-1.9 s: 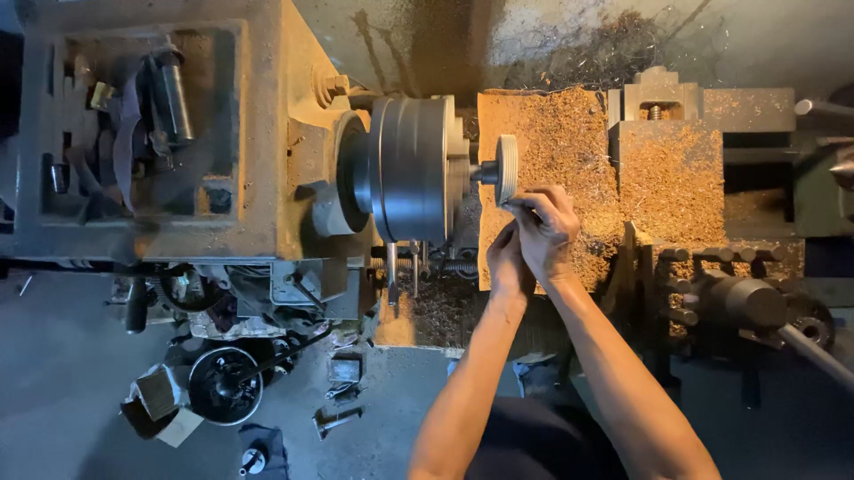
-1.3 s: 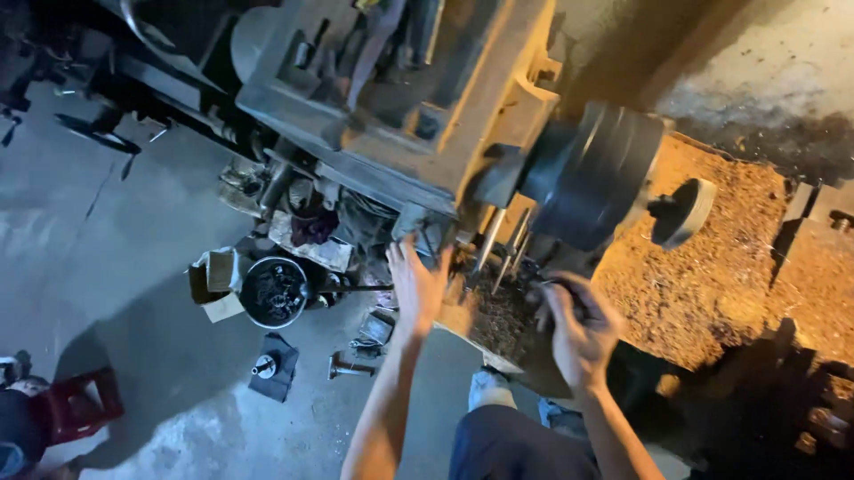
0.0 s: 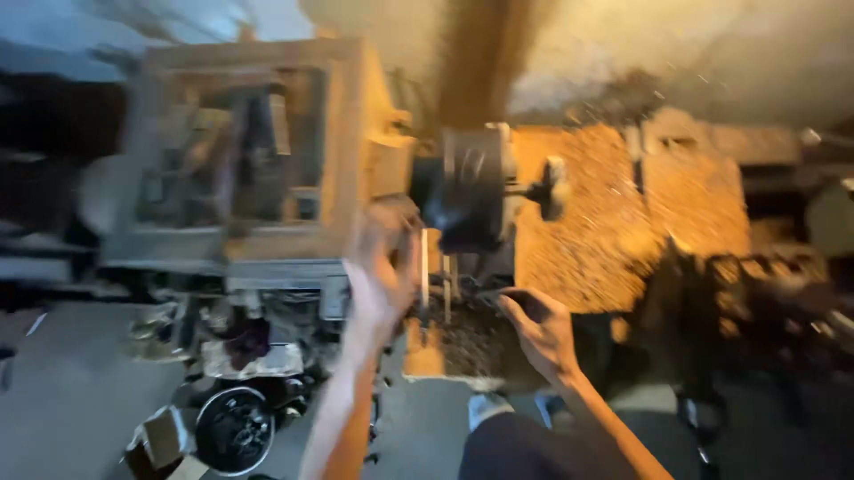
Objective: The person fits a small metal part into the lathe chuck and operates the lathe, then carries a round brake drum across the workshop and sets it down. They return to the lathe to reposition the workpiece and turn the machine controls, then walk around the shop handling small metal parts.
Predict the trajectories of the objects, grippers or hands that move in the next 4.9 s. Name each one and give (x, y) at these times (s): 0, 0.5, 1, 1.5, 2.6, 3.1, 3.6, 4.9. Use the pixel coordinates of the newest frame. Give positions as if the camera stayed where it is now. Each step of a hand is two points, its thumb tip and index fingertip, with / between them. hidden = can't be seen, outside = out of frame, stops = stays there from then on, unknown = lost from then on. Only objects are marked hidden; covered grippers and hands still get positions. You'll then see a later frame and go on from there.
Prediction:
round clutch shoe plate: (552, 188) (552, 188) (552, 188) (552, 188) (548, 190) (554, 194) (556, 193) (528, 208)
metal wrench: hidden hidden hidden (479, 344) (560, 230) (546, 225) hidden hidden
left hand: (411, 234)/(407, 208) (479, 311)/(476, 309) (476, 261)/(471, 262) (479, 344)/(480, 350) (561, 220)/(561, 161) (568, 218)/(567, 162) (540, 186)/(555, 154) (541, 205)/(535, 198)
right hand: (503, 304)/(499, 297) (560, 370)/(554, 375) (561, 389)/(561, 387) (533, 365)/(534, 357) (564, 255)/(566, 231) (538, 230)/(548, 206) (468, 326)/(469, 319) (563, 205)/(560, 193)

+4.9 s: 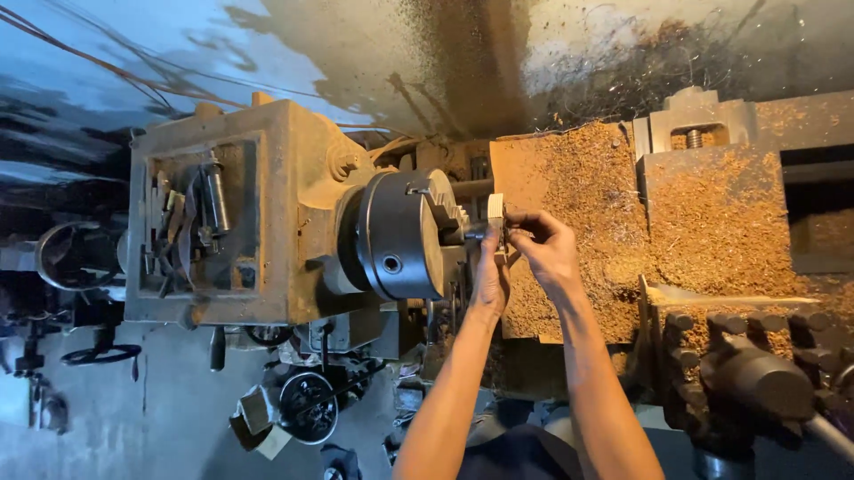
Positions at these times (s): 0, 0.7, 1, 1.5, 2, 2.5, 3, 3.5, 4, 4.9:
round clutch shoe plate: (496, 224) (495, 228) (497, 230) (497, 224) (568, 242) (387, 340) (345, 385) (509, 380) outside outside
small metal nut: (511, 229) (513, 227) (512, 232) (510, 224) (587, 267) (293, 272) hidden hidden hidden hidden
left hand: (491, 230)/(495, 217) (494, 233)/(500, 220) (493, 233)/(504, 226) (490, 231)/(500, 219) (569, 265)/(549, 241) (348, 391)/(339, 351) (322, 423)/(229, 416) (487, 434)/(457, 390) outside outside
right hand: (509, 232)/(510, 216) (514, 226)/(514, 212) (509, 228)/(506, 228) (508, 231)/(508, 217) (582, 259)/(577, 262) (289, 274)/(291, 263) (245, 337)/(234, 326) (474, 474)/(467, 443) outside outside

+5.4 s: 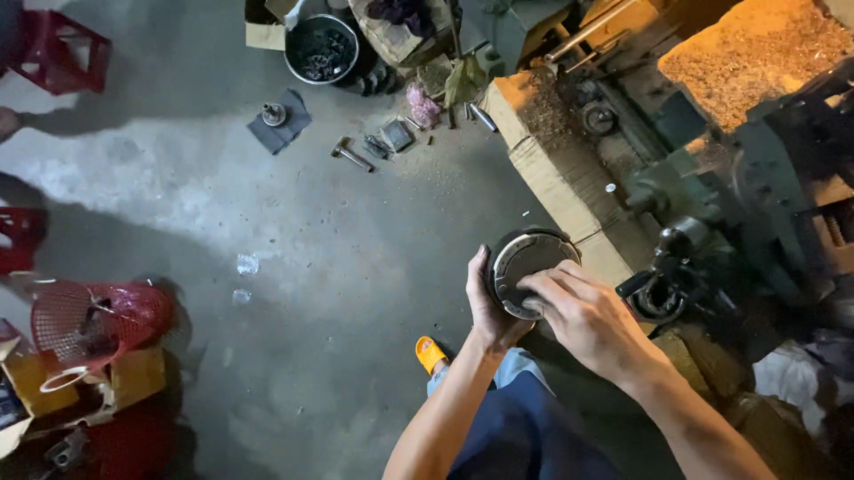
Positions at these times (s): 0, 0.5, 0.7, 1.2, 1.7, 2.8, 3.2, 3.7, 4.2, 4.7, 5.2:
round clutch shoe plate: (534, 275) (447, 300) (423, 298) (472, 254) (491, 245) (271, 113) (143, 38) outside outside outside outside
dark round metal drum: (526, 271) (445, 296) (420, 295) (470, 259) (494, 245) (265, 112) (135, 33) outside outside outside outside
left hand: (477, 248)/(535, 242) (397, 274)/(445, 262) (377, 271)/(445, 258) (429, 249)/(454, 230) (448, 234)/(475, 222) (228, 119)/(257, 134) (131, 56)/(145, 61) outside outside outside outside
right hand: (531, 308)/(524, 284) (453, 353)/(446, 335) (457, 332)/(451, 316) (529, 268)/(518, 271) (525, 254)/(509, 251) (285, 114)/(288, 125) (146, 28)/(151, 34) outside outside outside outside

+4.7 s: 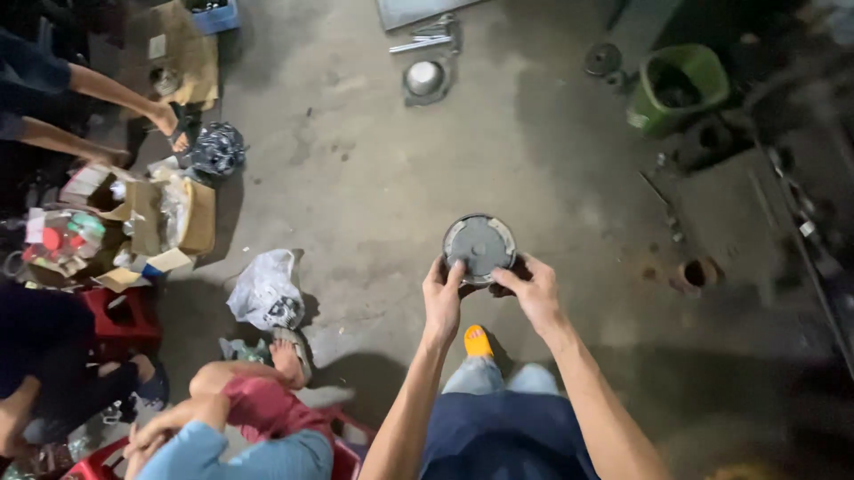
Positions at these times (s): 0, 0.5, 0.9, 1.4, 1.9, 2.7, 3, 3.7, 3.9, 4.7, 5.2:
round clutch shoe plate: (479, 249) (404, 22) outside outside outside outside outside outside outside hidden hidden
dark round metal drum: (479, 247) (406, 29) outside outside outside outside outside outside outside outside (231, 15)
silver engine cylinder block: hidden hidden hidden (214, 2) (214, 2) (217, 6) (218, 8) outside outside outside outside
left hand: (457, 270)/(454, 256) (395, 33)/(394, 33) outside outside outside outside outside outside outside outside (222, 7)/(222, 6)
right hand: (498, 277)/(496, 272) (423, 29)/(422, 34) outside outside outside (225, 13)/(235, 15) (227, 13)/(234, 13) outside outside outside outside

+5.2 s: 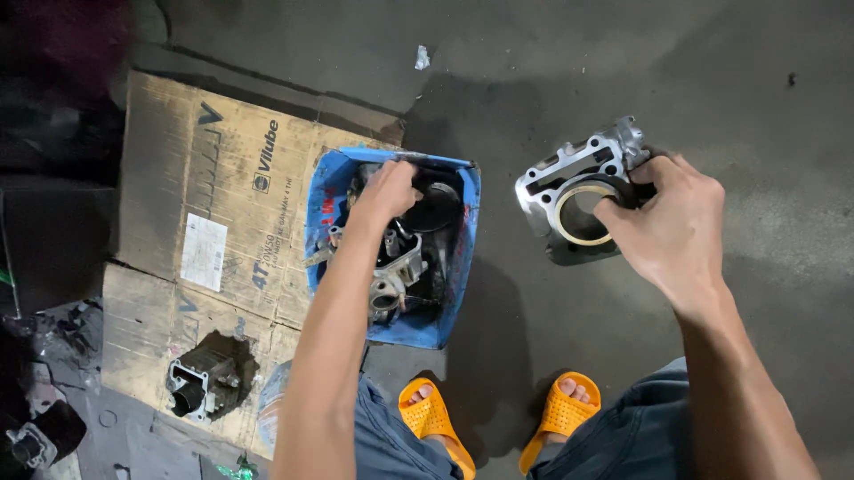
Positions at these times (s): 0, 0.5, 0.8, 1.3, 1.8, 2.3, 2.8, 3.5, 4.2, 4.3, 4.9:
silver engine cylinder block: (584, 200) (550, 185) (509, 177) (486, 196) (451, 202) (408, 218) (414, 242) (414, 242) (414, 242) (414, 242) hidden
engine cylinder head: (387, 273) (386, 259) (384, 258) (378, 258) (339, 291) (347, 297) (329, 252) (332, 202) hidden hidden hidden
left hand: (419, 194)/(419, 172) (386, 262)/(339, 212) (388, 273)/(330, 214) (371, 262)/(339, 227) (325, 318)/(292, 252) (336, 330)/(303, 264) (320, 291)/(292, 223) (359, 219)/(348, 172) unknown
right hand: (613, 201)/(634, 179) (585, 185)/(599, 172) (547, 178)/(561, 176) (520, 199)/(532, 195) (483, 203)/(496, 194) (426, 216)/(444, 209) (461, 198)/(462, 188) (577, 131)/(491, 130) unknown

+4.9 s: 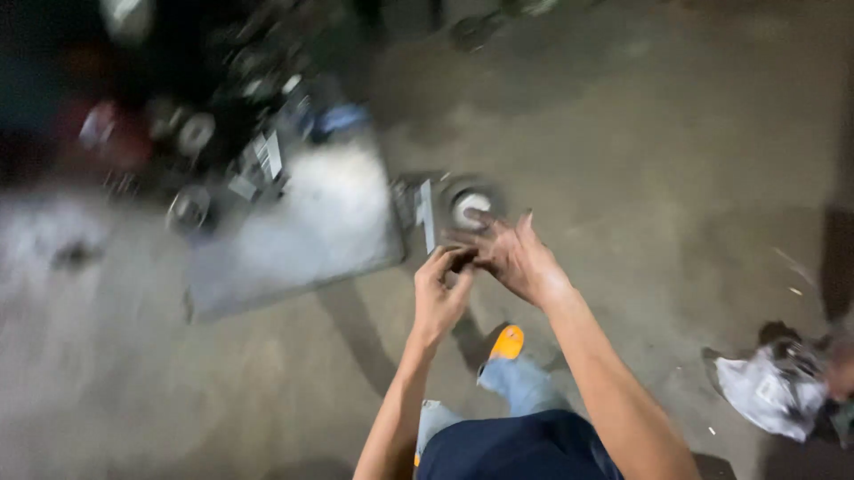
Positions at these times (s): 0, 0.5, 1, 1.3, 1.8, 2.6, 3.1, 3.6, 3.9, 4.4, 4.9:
thin black rubber ring: (462, 260) (738, 58) outside outside outside outside outside hidden hidden hidden hidden
left hand: (467, 272)/(471, 252) (712, 78)/(716, 88) outside outside outside outside outside outside outside outside outside
right hand: (530, 211)/(464, 218) outside/(788, 10) outside outside outside outside outside outside outside outside outside

